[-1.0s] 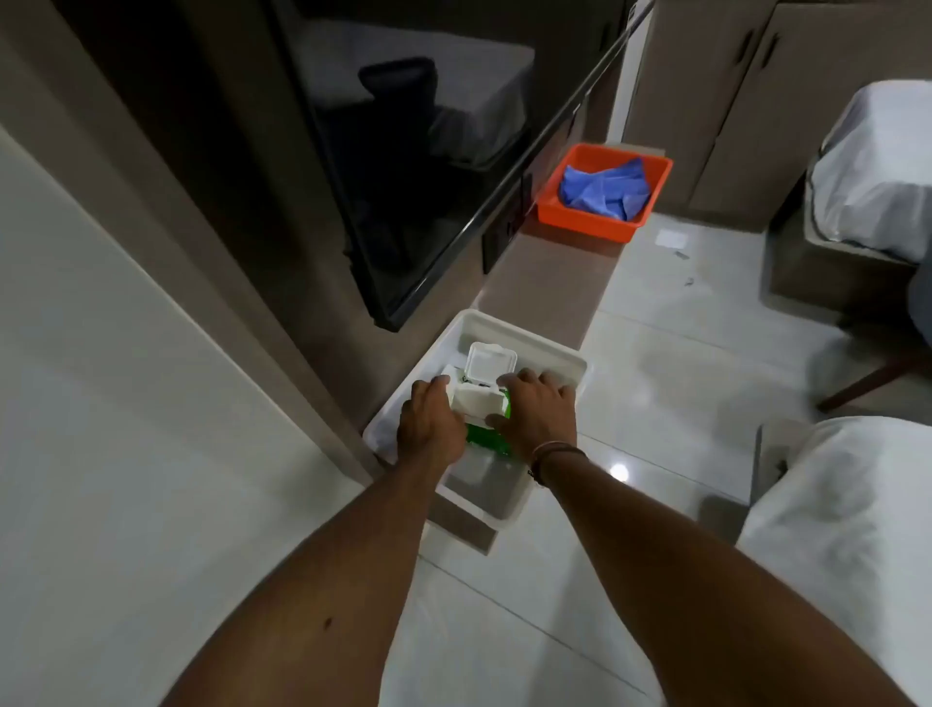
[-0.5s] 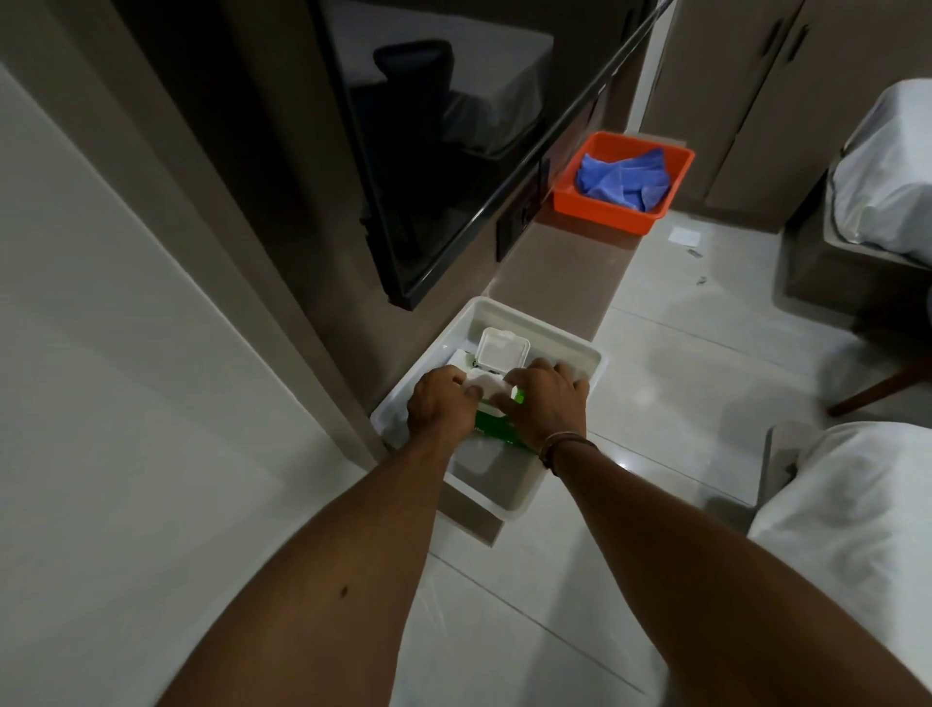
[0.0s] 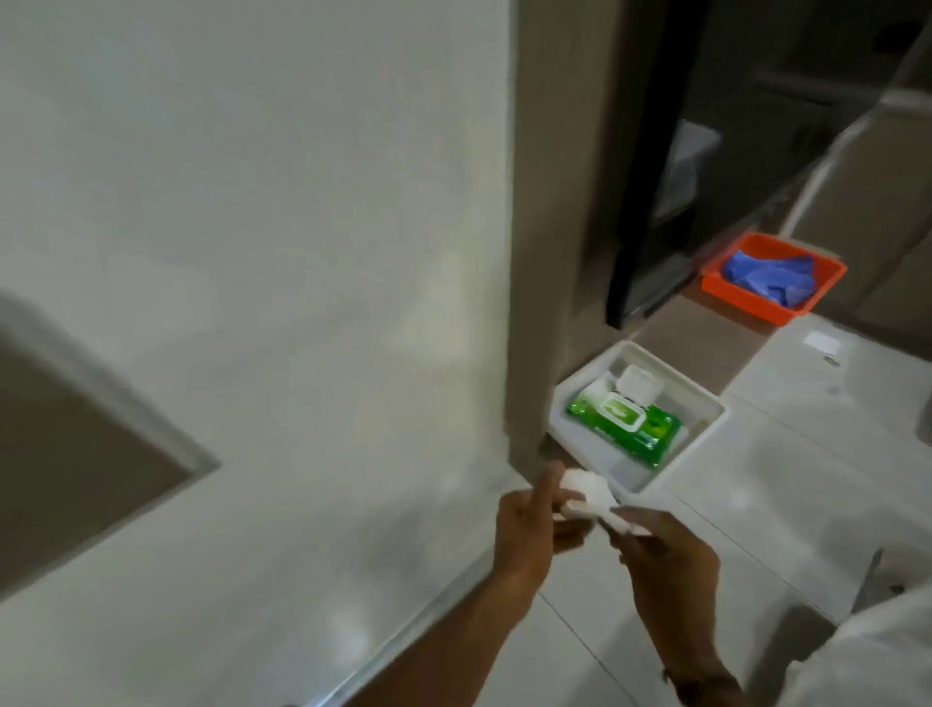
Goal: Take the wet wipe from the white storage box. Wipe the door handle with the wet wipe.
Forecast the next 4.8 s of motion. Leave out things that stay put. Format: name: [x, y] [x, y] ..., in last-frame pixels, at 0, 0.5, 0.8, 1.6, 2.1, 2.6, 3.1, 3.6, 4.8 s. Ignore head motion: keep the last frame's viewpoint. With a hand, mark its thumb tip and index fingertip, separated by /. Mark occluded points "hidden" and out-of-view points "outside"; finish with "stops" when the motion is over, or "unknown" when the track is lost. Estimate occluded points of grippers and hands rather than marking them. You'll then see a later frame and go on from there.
white wet wipe: [594, 499] outside outside outside outside outside outside outside outside
left hand: [554, 474]/[579, 503] outside unknown
right hand: [607, 541]/[606, 521] outside unknown

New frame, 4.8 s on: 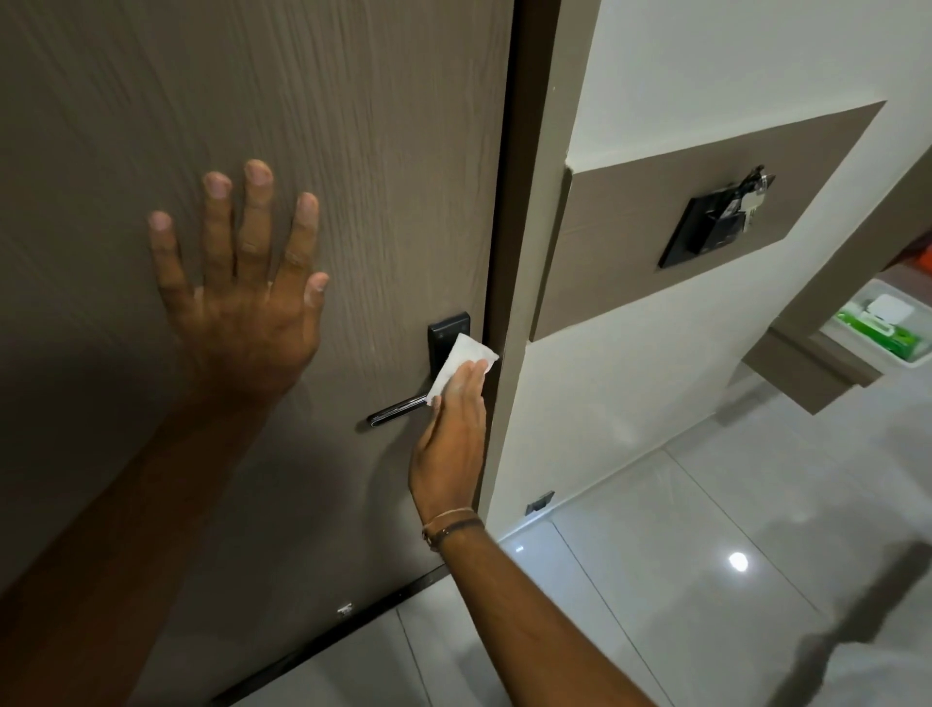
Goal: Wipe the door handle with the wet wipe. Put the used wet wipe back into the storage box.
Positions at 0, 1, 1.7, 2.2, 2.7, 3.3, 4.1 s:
white wet wipe: [462, 363] [391, 425] [390, 425] [343, 434] [466, 431] [775, 447] outside
left hand: [306, 265]/[278, 189] [311, 261]/[279, 186] [317, 258]/[288, 185] [308, 262]/[284, 187] [350, 288]/[335, 215] [779, 431]/[793, 439] outside
right hand: [425, 408]/[463, 368] [428, 423]/[400, 399] [421, 427]/[393, 398] [361, 432]/[344, 415] [491, 423]/[481, 409] [798, 443]/[765, 434] outside

